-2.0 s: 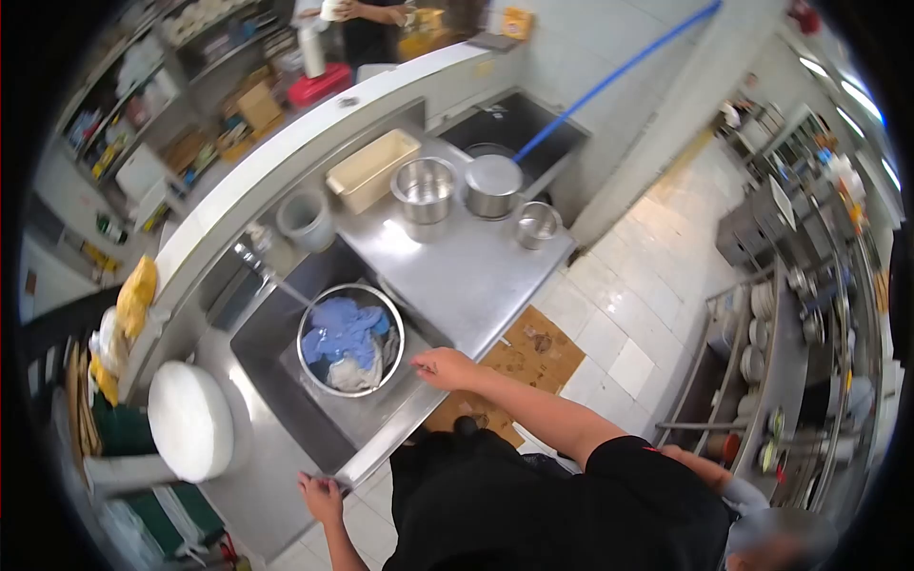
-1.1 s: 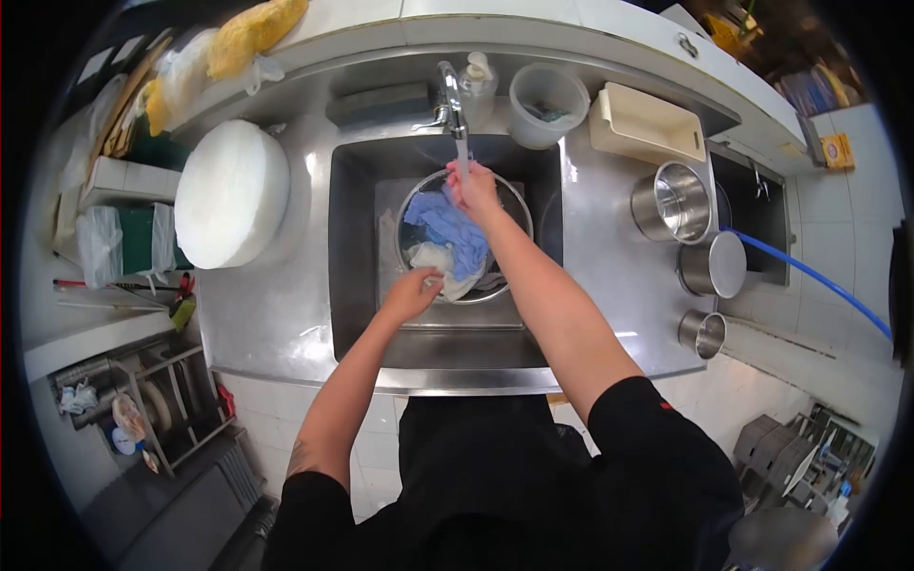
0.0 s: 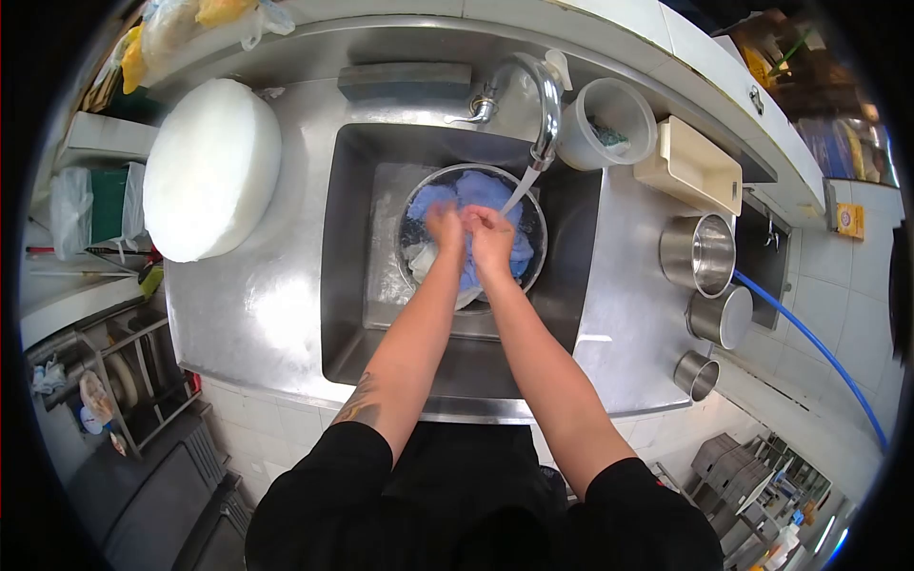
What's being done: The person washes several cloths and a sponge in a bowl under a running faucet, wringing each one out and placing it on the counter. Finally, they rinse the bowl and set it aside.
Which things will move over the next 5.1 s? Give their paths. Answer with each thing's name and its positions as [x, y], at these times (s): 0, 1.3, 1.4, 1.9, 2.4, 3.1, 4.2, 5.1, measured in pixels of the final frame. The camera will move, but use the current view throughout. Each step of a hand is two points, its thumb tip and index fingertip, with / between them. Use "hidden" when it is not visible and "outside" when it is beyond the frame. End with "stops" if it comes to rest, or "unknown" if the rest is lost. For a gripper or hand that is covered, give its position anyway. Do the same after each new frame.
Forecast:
large blue cloth bundle: [476, 196] [496, 270] [506, 278] [496, 243] [475, 250] [525, 292] [513, 274] [620, 306]
left hand: [450, 203]/[440, 200] [471, 279]/[464, 256] [467, 279]/[467, 262] [469, 236]/[469, 227] [470, 248]/[462, 245] [653, 321]/[583, 273] [496, 265]/[508, 254] unknown
right hand: [476, 214]/[472, 204] [569, 293]/[552, 281] [617, 301]/[596, 290] [541, 232]/[529, 253] [495, 237]/[485, 221] [721, 418]/[648, 363] [555, 308]/[548, 308] [853, 462]/[875, 387]

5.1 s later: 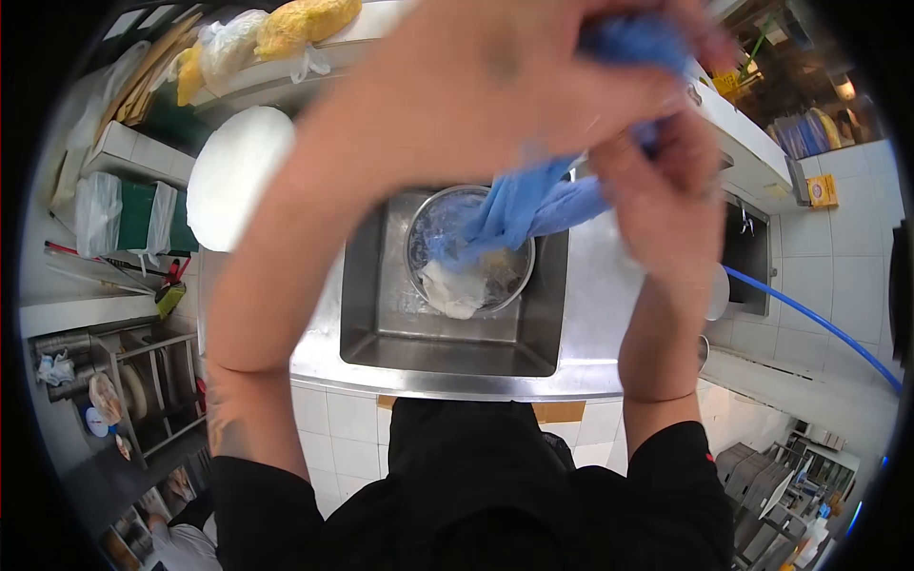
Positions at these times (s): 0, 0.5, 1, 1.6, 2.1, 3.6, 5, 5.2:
large blue cloth bundle: [536, 193] [451, 238] [513, 193] [475, 224] [461, 236] [441, 238] [460, 245] [449, 261]
left hand: [654, 100]/[683, 69] [430, 294]/[432, 277] [474, 267]/[461, 231] [439, 296]/[438, 282] [461, 286]/[447, 256] [383, 232]/[404, 220] [421, 223]/[454, 224] [458, 224]/[473, 236]
right hand: [578, 114]/[569, 94] [473, 253]/[475, 251] [610, 91]/[597, 89] [494, 194]/[492, 199] [470, 233]/[473, 238] [488, 250]/[497, 212] [473, 252]/[485, 230] [464, 277]/[464, 258]

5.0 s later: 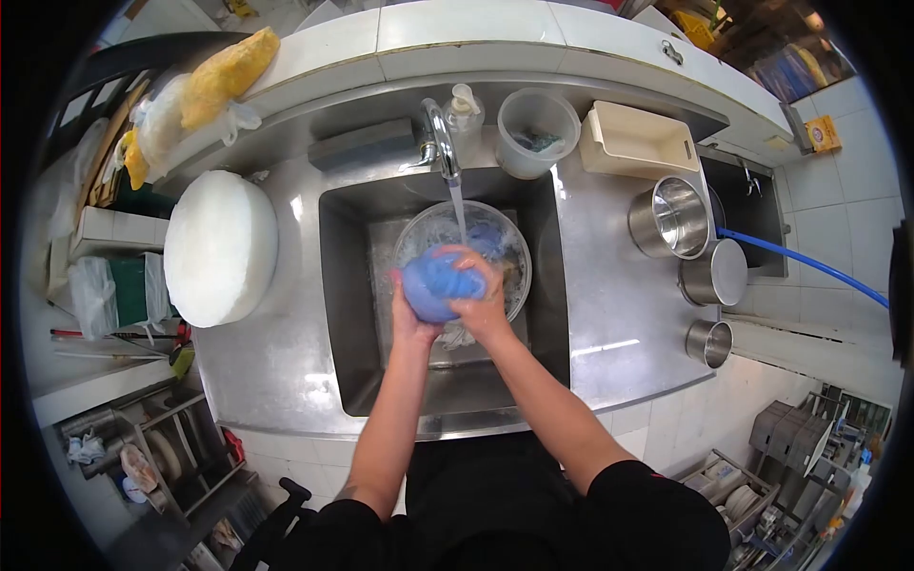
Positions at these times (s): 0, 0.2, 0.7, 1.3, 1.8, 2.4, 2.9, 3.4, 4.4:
large blue cloth bundle: [437, 284] [429, 303] [452, 293] [487, 320] [607, 262] stops
white cloth: [456, 334] [456, 334] [456, 334] [456, 334] [456, 334] [456, 334] [442, 310] [429, 297] [444, 300]
left hand: [391, 268]/[427, 260] [433, 258]/[453, 266] [473, 290]/[477, 269] [503, 276]/[505, 297] [595, 229]/[574, 224] [441, 274]/[444, 277] [453, 329]/[453, 325] [451, 307]/[454, 306] [371, 325]/[391, 329]
right hand: [446, 299]/[454, 273] [439, 332]/[434, 313] [425, 333]/[424, 326] [487, 356]/[478, 345] [646, 358]/[677, 326] [505, 313]/[509, 280] [486, 316]/[481, 302] [451, 307]/[446, 296] [519, 296]/[511, 296]

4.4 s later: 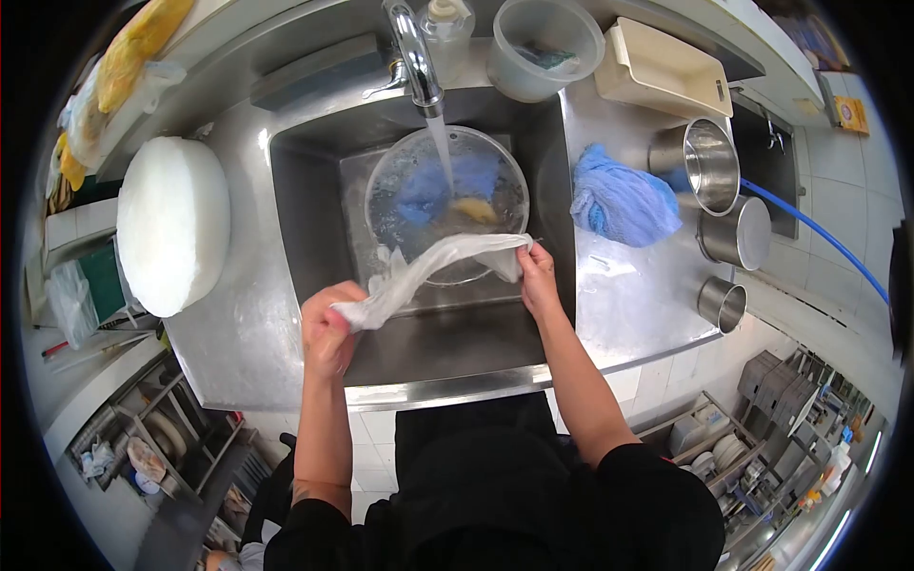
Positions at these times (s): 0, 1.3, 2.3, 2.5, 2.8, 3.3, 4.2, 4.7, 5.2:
white cloth: [426, 266] [408, 258] stops
yellow cloth: [473, 210] [473, 220] [417, 231] [399, 225] [418, 227] [433, 218] [447, 222] [442, 230] [436, 245]
small blue cloth: [446, 186] [446, 186] [452, 215] [456, 215] [459, 215] [456, 238] [465, 223] [470, 215] [436, 212]
left hand: [332, 318]/[361, 313] [471, 249]/[469, 239] [398, 222]/[398, 221] [372, 221]/[380, 217] [403, 209]/[409, 210] [433, 225]/[435, 212] [443, 210]/[445, 198] [440, 213]/[462, 207] [432, 228]/[429, 216]
right hand: [518, 243]/[508, 242] [469, 303]/[465, 298] [459, 217]/[465, 212] [478, 195]/[482, 195] [457, 199]/[454, 201] [449, 201]/[445, 205] [446, 215]/[442, 217] [430, 228]/[454, 242] [459, 218]/[459, 214]

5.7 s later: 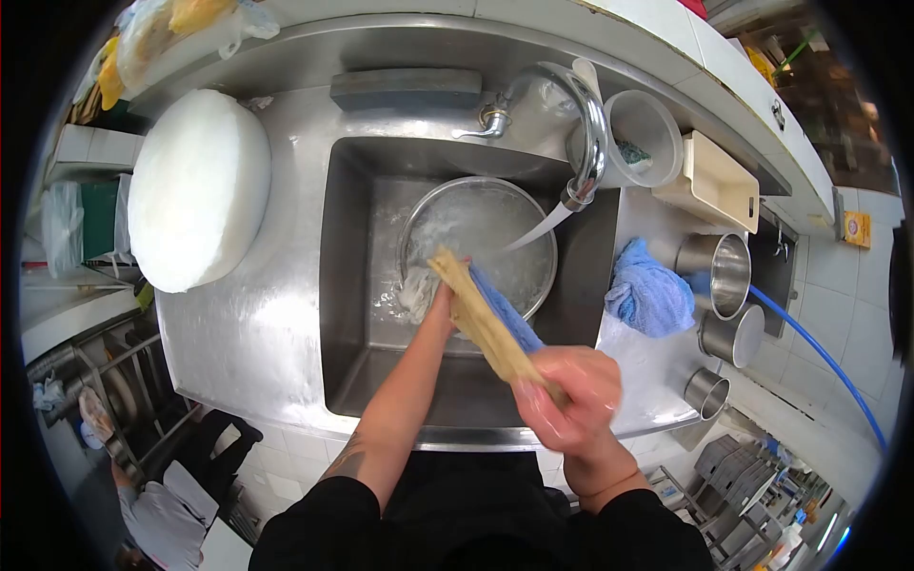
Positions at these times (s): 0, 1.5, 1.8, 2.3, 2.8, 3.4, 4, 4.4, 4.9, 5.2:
white cloth: [417, 291] [417, 291] [417, 291] hidden hidden hidden hidden [420, 287] [464, 330] [454, 328]
yellow cloth: [486, 323] [489, 277] [469, 276] [443, 279] [468, 279] [452, 354] [604, 354] [654, 352] stops
small blue cloth: [507, 313] [501, 304] [481, 323] [440, 322] [450, 263] hidden hidden [682, 350] stops
left hand: [451, 262]/[474, 263] [503, 320]/[509, 293] [495, 363]/[490, 304] [396, 314]/[433, 260] [528, 347]/[481, 277] [510, 267]/[513, 277] [533, 335]/[520, 334] [476, 313]/[463, 300] [485, 316]/[485, 315] [444, 277]/[444, 265]
right hand: [514, 376]/[520, 366] [508, 321]/[527, 274] [486, 333]/[504, 280] [467, 361]/[498, 311] [524, 297]/[504, 277] [494, 406]/[497, 408] [458, 402]/[463, 398] [661, 366]/[662, 358] [481, 329]/[490, 299] [518, 291]/[516, 279]

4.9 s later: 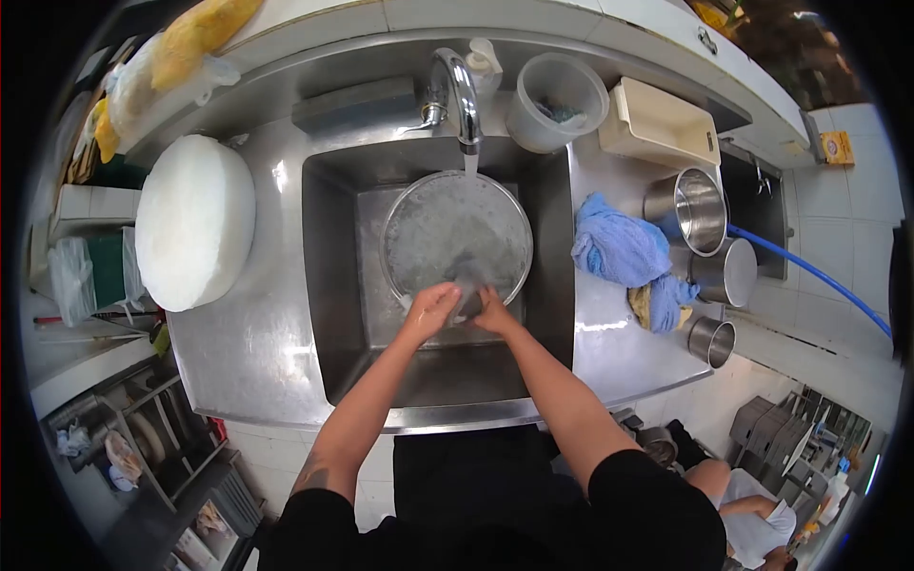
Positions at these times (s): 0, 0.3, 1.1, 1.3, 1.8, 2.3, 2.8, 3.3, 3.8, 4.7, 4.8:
white cloth: [446, 311] [429, 304] [429, 267] [438, 275] [444, 284] [481, 347] [451, 260] [442, 277] [465, 257] [456, 280] [440, 272]
gray cloth: [468, 285] [456, 272] [479, 268] [475, 278] [467, 272] [440, 291] [443, 246] [463, 256] [489, 268] [459, 302] [454, 307]
left hand: [460, 292]/[461, 293] [410, 258]/[412, 249] [433, 322]/[439, 310] [448, 283]/[447, 283] [452, 313]/[442, 276] [459, 301]/[449, 273] [439, 268]/[443, 257] [457, 298]/[436, 262] [455, 276]/[451, 244] [472, 304]/[444, 251] [453, 277]/[426, 253]
right hand: [468, 312]/[472, 282] [493, 268]/[490, 257] [489, 267]/[482, 255] [473, 291]/[470, 270] [479, 281]/[475, 279] [532, 383]/[516, 362] [445, 268]/[453, 260] [443, 287]/[448, 281] [494, 280]/[503, 239] [482, 254]/[448, 247] [466, 246]/[451, 233]

